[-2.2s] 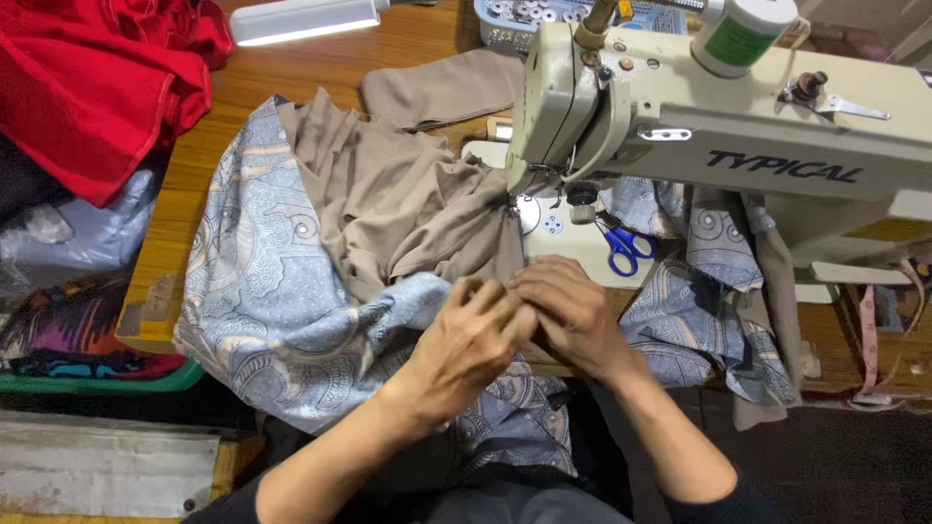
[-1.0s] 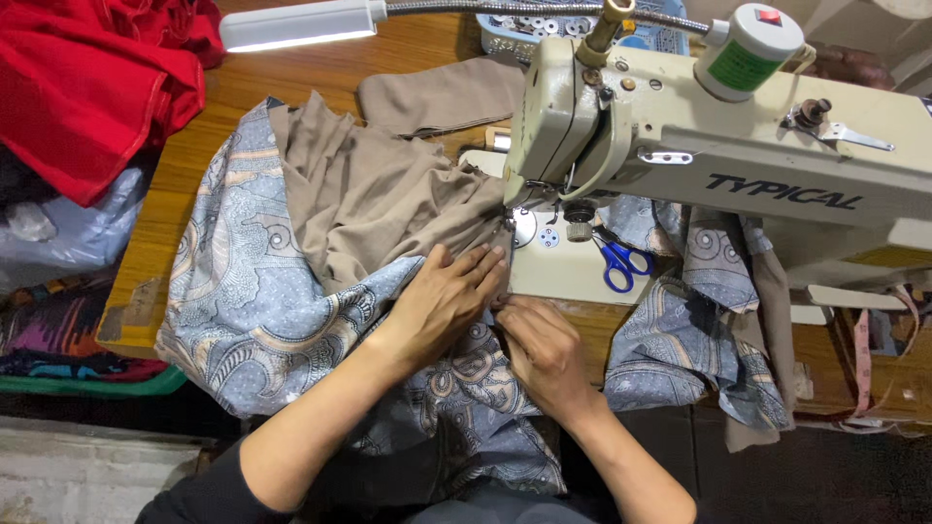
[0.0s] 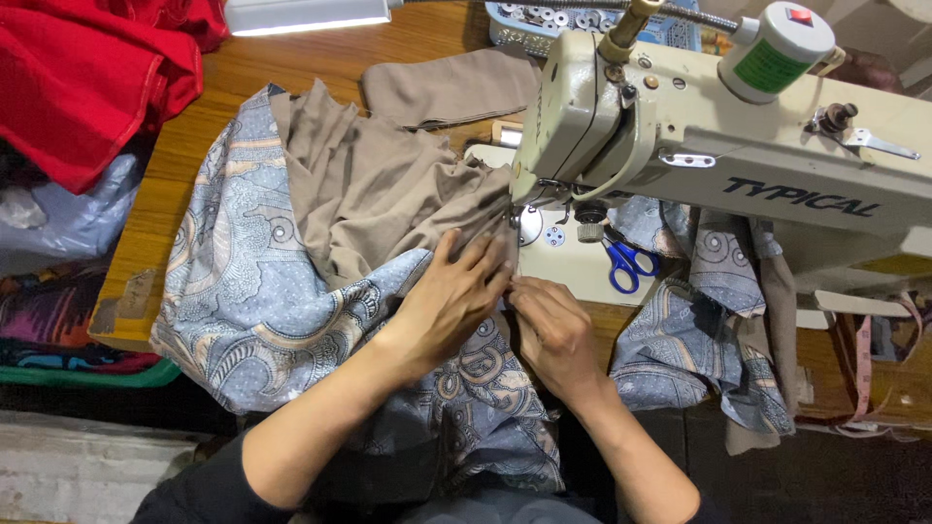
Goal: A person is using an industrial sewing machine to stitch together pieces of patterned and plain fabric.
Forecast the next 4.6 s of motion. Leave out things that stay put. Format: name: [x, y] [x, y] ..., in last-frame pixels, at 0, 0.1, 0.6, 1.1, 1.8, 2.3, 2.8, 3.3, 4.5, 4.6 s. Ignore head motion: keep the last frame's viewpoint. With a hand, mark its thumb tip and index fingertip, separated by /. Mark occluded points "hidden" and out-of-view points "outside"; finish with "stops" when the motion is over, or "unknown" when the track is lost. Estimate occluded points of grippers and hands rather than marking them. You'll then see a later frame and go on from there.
left hand: [482, 293]/[508, 270] [482, 298]/[507, 275] [481, 287]/[507, 260] [488, 287]/[505, 268] [481, 270]/[497, 247] [465, 323]/[483, 310] [460, 296]/[464, 274] [453, 323]/[454, 336] [527, 331]/[529, 324] [507, 319]/[520, 305]
right hand: [513, 301]/[508, 308] [512, 300]/[507, 306] [515, 292]/[511, 299] [518, 285]/[517, 298] [523, 268]/[517, 274] [513, 279]/[505, 270] [506, 280]/[504, 282] [501, 285]/[499, 282] [527, 301]/[517, 300] [525, 306]/[514, 302]

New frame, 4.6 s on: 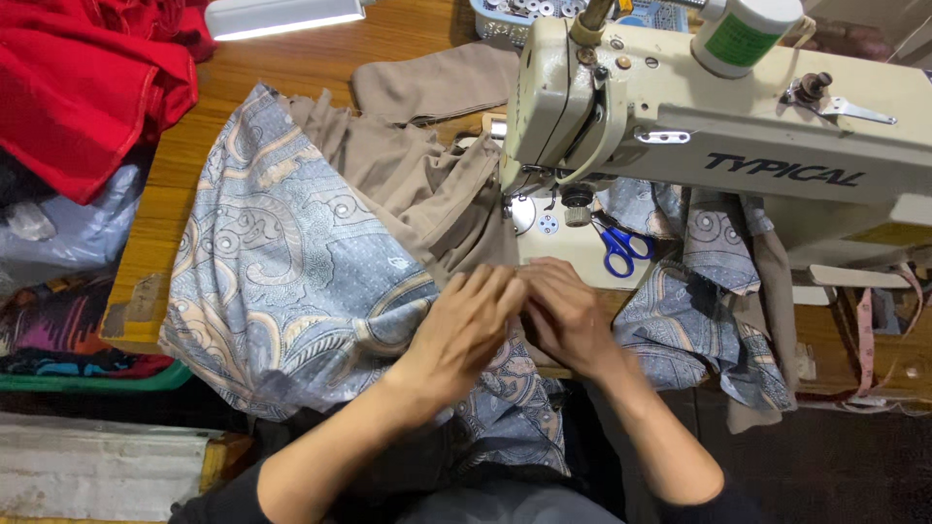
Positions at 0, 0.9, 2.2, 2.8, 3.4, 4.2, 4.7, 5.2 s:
blue paisley and taupe fabric garment: [354, 271] [348, 268] [348, 267] [350, 265] [350, 263] [346, 275] [350, 296] [368, 289]
left hand: [501, 308]/[513, 293] [474, 301]/[501, 277] [510, 355]/[513, 323] [468, 313]/[505, 254] [470, 288]/[496, 246] [490, 282]/[442, 259] [461, 352]/[455, 340] [495, 364]/[492, 359]
right hand: [518, 295]/[507, 290] [505, 311]/[498, 315] [507, 286]/[498, 272] [513, 278]/[506, 281] [516, 270]/[502, 264] [498, 279]/[491, 267] [492, 317]/[493, 306] [510, 331]/[516, 306]

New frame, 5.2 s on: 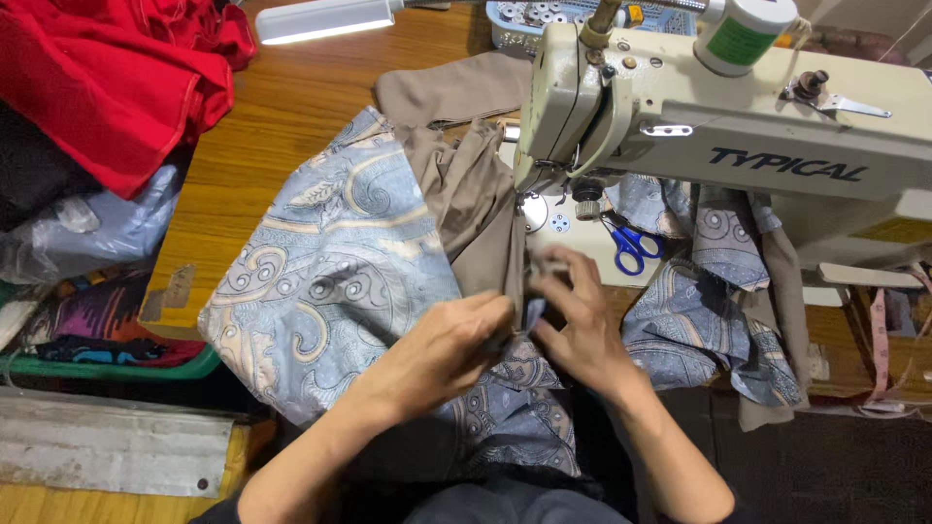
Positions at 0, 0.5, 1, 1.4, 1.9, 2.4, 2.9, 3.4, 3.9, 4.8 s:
blue paisley and taupe fabric garment: [390, 274] [398, 268] [392, 284] [399, 283] [406, 289] [410, 291] [414, 292] [410, 298] [408, 293] [403, 287]
left hand: [509, 344]/[506, 339] [518, 358]/[511, 341] [485, 305]/[431, 263] [529, 353]/[517, 368] [539, 381]/[544, 362] [470, 295]/[490, 259] [477, 293]/[473, 290] [476, 410]/[463, 340] [486, 378]/[500, 368] [475, 346]/[530, 342]
right hand: [523, 317]/[529, 293] [533, 329]/[527, 309] [536, 334]/[544, 335] [557, 354]/[527, 317] [533, 393]/[523, 324] [538, 386]/[570, 364] [557, 380]/[562, 312] [528, 363]/[529, 368] [524, 379]/[534, 362] [601, 372]/[585, 372]

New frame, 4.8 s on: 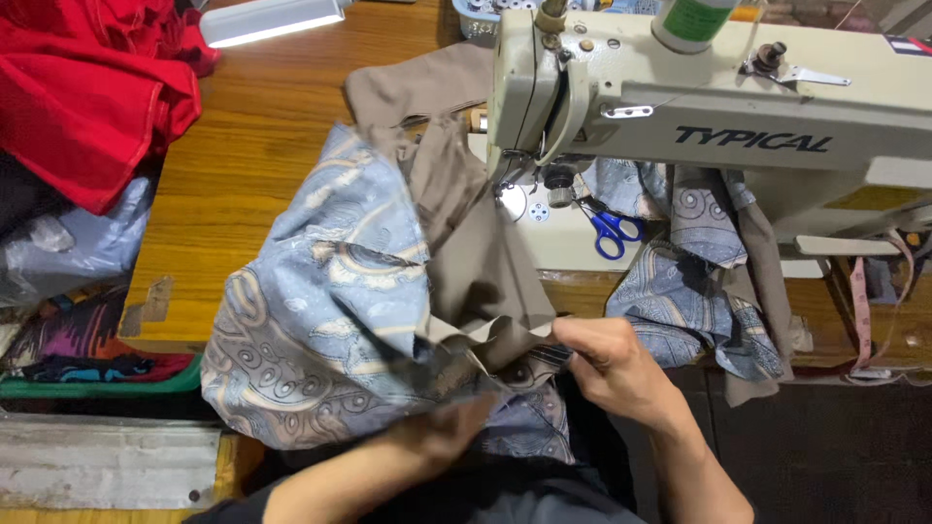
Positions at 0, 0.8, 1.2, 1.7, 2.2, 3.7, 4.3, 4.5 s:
blue paisley and taupe fabric garment: [384, 282] [368, 285] [367, 281] [367, 276] [364, 280] [372, 274] stops
left hand: [462, 337]/[516, 329] [417, 453]/[436, 412] [509, 331]/[526, 299] [477, 336]/[494, 316] [457, 312]/[495, 292] [496, 274]/[495, 280] [506, 289]/[499, 290] [497, 293]/[498, 287]
right hand: [587, 354]/[571, 356] [556, 365]/[536, 368] [534, 382]/[541, 391] [508, 388]/[532, 395] [505, 312]/[510, 313] [504, 237]/[503, 241] [516, 255]/[507, 250] [519, 255]/[507, 253]

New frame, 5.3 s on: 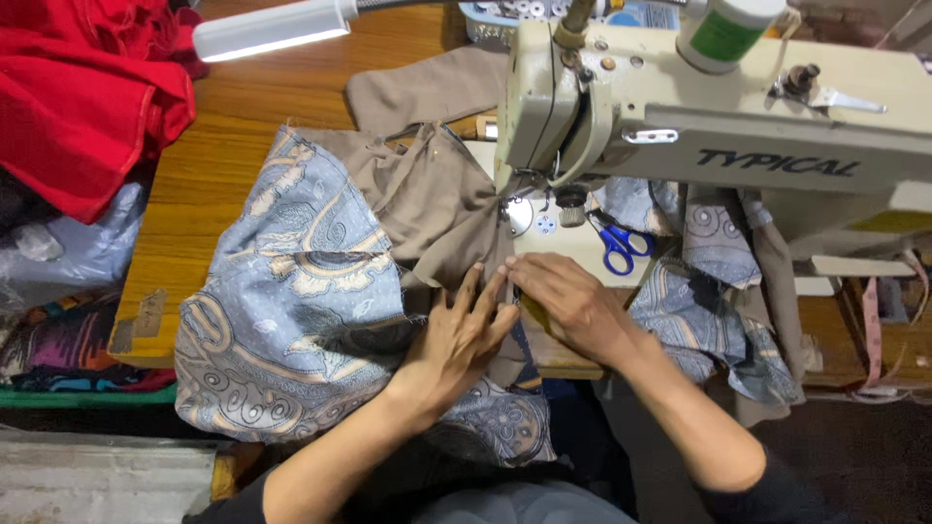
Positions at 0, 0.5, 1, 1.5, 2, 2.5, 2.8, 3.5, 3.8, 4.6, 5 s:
left hand: [489, 327]/[506, 318] [507, 312]/[509, 290] [507, 301]/[502, 294] [496, 302]/[495, 293] [489, 297]/[495, 289] [488, 279]/[491, 277] [492, 279]/[493, 273] [513, 316]/[492, 307] [501, 301]/[506, 292] [492, 320]/[499, 303] [496, 312]/[503, 302]
right hand: [523, 289]/[504, 277] [518, 288]/[500, 273] [518, 284]/[499, 266] [519, 279]/[495, 255] [515, 281]/[496, 250] [517, 274]/[497, 237] [521, 265]/[500, 232] [504, 378]/[508, 360] [513, 377]/[511, 349] [515, 265]/[513, 267] [516, 258]/[513, 263]

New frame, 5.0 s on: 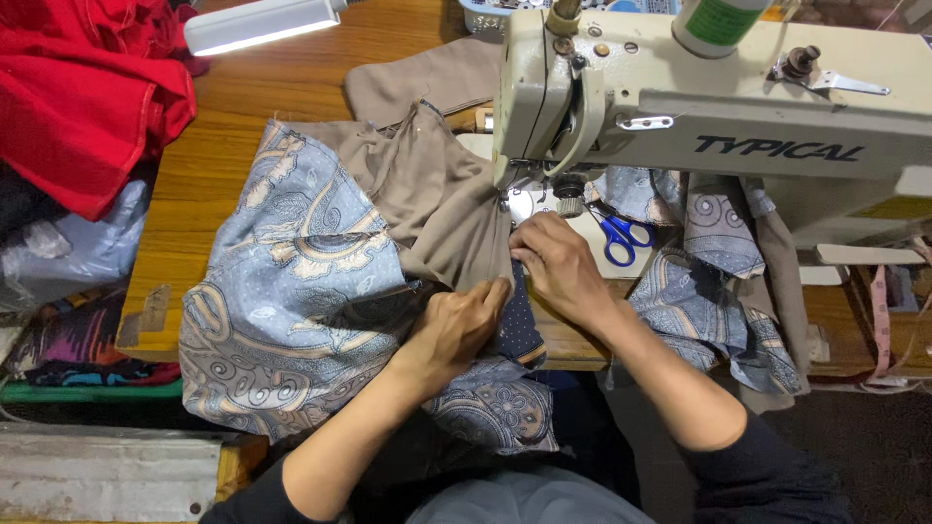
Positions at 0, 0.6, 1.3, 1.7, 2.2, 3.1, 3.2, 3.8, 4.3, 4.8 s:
blue paisley and taupe fabric garment: [370, 277] [369, 276] [369, 272] [365, 270] [360, 268] [359, 267] [359, 266] [360, 263] [356, 258] [354, 256]
left hand: [494, 302]/[502, 292] [501, 301]/[513, 276] [516, 298]/[516, 288] [507, 326]/[521, 297] [483, 329]/[505, 298] [508, 281]/[508, 270] [506, 278]/[508, 267] [499, 271]/[507, 260] [497, 258]/[506, 251] [498, 242]/[503, 244]
right hand: [513, 247]/[510, 253] [523, 261]/[515, 259] [538, 275]/[519, 269] [535, 273]/[513, 261] [529, 274]/[506, 260] [522, 263]/[499, 243] [520, 260]/[500, 240] [528, 258]/[505, 231] [530, 251]/[515, 235] [532, 285]/[506, 284]

